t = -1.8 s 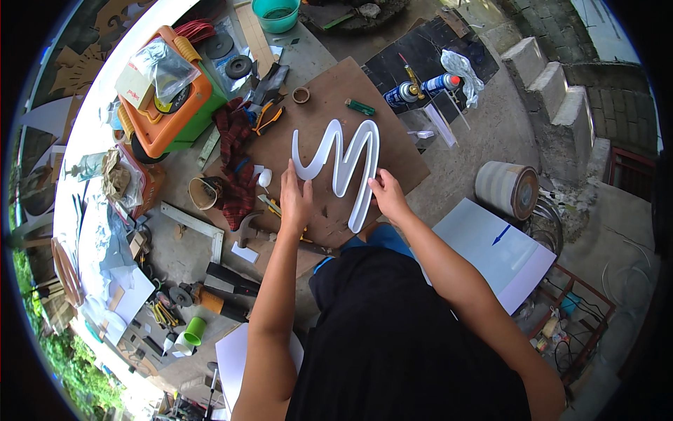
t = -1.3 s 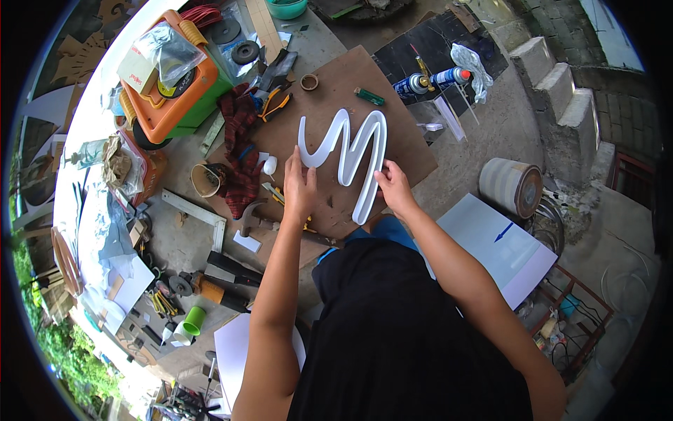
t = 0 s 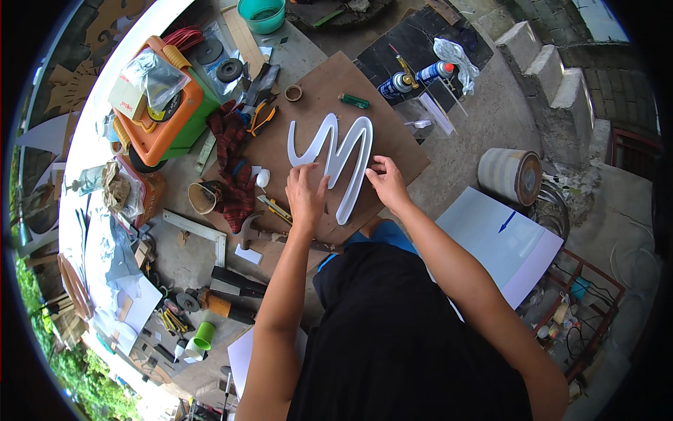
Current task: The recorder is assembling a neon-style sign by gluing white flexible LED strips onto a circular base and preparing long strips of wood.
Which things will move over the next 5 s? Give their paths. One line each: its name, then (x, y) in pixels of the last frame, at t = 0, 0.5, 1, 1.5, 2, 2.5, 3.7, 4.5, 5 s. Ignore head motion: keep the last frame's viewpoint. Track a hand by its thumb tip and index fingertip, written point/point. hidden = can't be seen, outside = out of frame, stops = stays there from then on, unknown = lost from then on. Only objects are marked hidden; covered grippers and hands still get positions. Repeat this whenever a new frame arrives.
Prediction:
left hand: (325, 180)/(316, 165) (327, 174)/(320, 168) (311, 239)/(307, 235) (348, 311)/(347, 308) (357, 320)/(353, 317) (320, 365)/(317, 362) (260, 374)/(261, 371) (198, 391)/(199, 388) (174, 386)/(171, 383)
right hand: (366, 170)/(375, 158) (383, 190)/(388, 179) (409, 198)/(408, 193) (383, 215)/(382, 210) (357, 265)/(356, 259) (313, 306)/(312, 300) (204, 371)/(204, 367) (171, 360)/(173, 357) (166, 359)/(166, 357)

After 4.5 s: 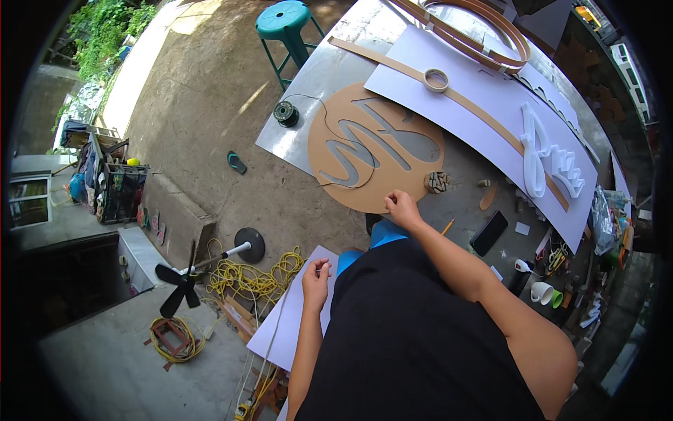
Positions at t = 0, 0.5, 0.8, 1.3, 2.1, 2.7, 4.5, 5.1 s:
thin black wire: (332, 134) (346, 141) (292, 117) (274, 134) (295, 138) stops
left hand: (325, 263)/(326, 258) (320, 206)/(320, 196) (334, 172)/(336, 167) (327, 166)/(329, 164) (349, 162)/(348, 158) (349, 162)/(348, 159) (350, 163)/(348, 161) (343, 160)/(340, 157)
right hand: (383, 199)/(385, 202) (371, 184)/(375, 184) (342, 177)/(343, 172) (333, 176)/(333, 174) (365, 170)/(365, 166) (356, 175)/(355, 162) (351, 187)/(357, 167) (352, 189)/(360, 165)

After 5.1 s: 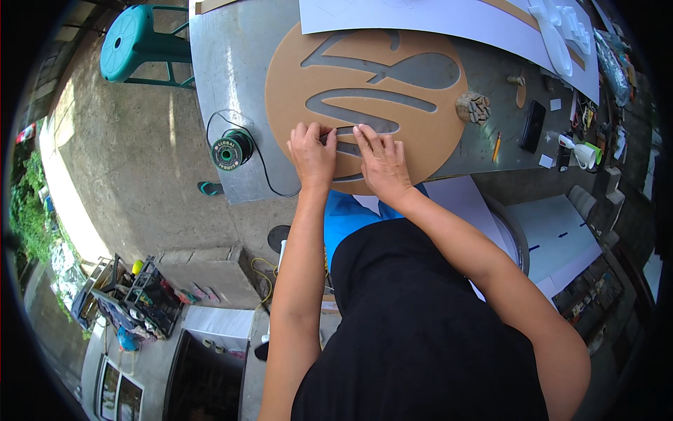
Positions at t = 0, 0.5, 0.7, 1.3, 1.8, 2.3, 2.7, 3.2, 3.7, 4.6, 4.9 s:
left hand: (333, 132)/(327, 133) (325, 131)/(318, 134) (325, 131)/(317, 134) (325, 133)/(319, 133) (325, 132)/(318, 133) (324, 132)/(317, 134) (329, 130)/(321, 134) (332, 129)/(325, 133) (319, 136)/(313, 141) stops
right hand: (367, 159)/(359, 129) (368, 159)/(360, 129) (369, 160)/(359, 129) (370, 161)/(359, 129) (369, 161)/(358, 129) (370, 162)/(360, 129) (371, 160)/(361, 128) (343, 128)/(343, 121) (345, 125)/(348, 122) (342, 125)/(345, 121) (332, 126)/(334, 121)

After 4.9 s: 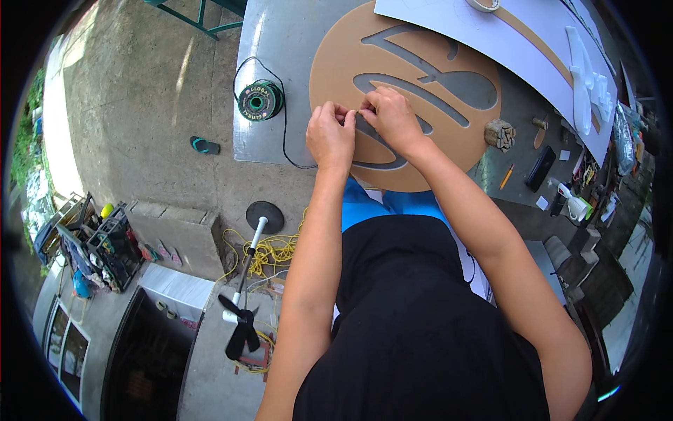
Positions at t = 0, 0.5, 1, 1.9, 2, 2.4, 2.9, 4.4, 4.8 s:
thin black wire: (305, 167) (306, 168) (309, 161) (353, 149) (355, 140) (357, 125) (353, 121) (366, 134) (367, 137)
left hand: (350, 113)/(341, 117) (345, 121)/(340, 124) (347, 118)/(341, 122) (345, 116)/(335, 119) (344, 116)/(336, 119) (346, 116)/(337, 118) (346, 115)/(336, 117) (340, 151)/(357, 128) (340, 153)/(358, 131)
right hand: (364, 111)/(368, 106) (365, 111)/(368, 107) (366, 112)/(367, 109) (357, 131)/(364, 117) (352, 146)/(361, 129) (367, 131)/(368, 123) (365, 131)/(357, 125) (382, 146)/(379, 140) (382, 148)/(380, 142)

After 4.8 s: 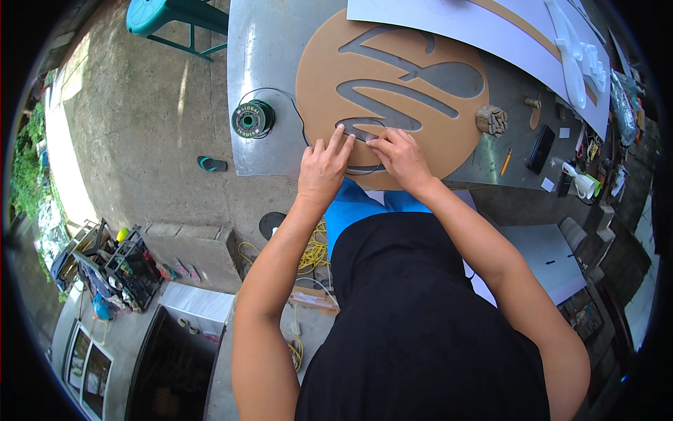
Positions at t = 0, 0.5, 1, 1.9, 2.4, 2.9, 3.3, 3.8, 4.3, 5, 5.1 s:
thin black wire: (361, 140) (364, 140) (374, 146) (378, 148) (380, 150) (381, 150) (380, 150) (376, 144) (374, 144) stops
left hand: (336, 158)/(351, 135) (350, 160)/(360, 137) (357, 162)/(362, 138) (354, 164)/(372, 142) (363, 171)/(374, 143) (367, 170)/(375, 142) (364, 167)/(374, 143) (358, 166)/(361, 146) (361, 164)/(354, 159) (344, 160)/(335, 152) (343, 159)/(334, 153)
right hand: (376, 149)/(373, 144) (374, 149)/(372, 142) (373, 168)/(381, 149) (391, 157)/(388, 152) (392, 160)/(389, 155) (389, 162)/(390, 155) (386, 162)/(389, 156) (386, 163)/(391, 157) (381, 160)/(386, 154) stops

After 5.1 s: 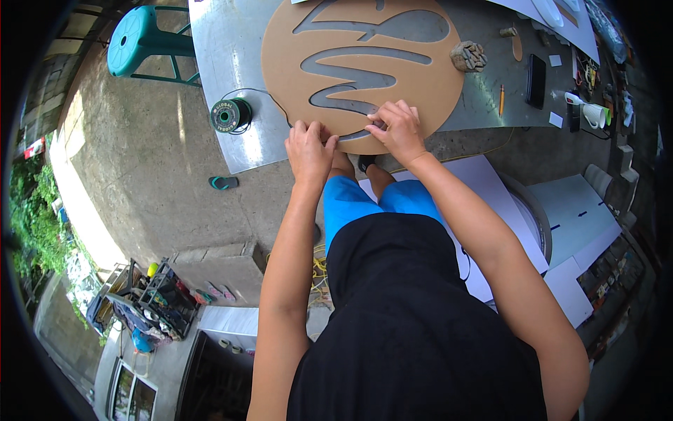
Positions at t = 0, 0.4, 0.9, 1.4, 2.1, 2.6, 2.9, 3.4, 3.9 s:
thin black wire: (357, 113) (357, 113) (356, 111) (355, 112) (352, 136) stops
right hand: (370, 129)/(373, 121) (371, 129)/(373, 122) (356, 136)/(369, 119) (355, 136)/(371, 119) unknown

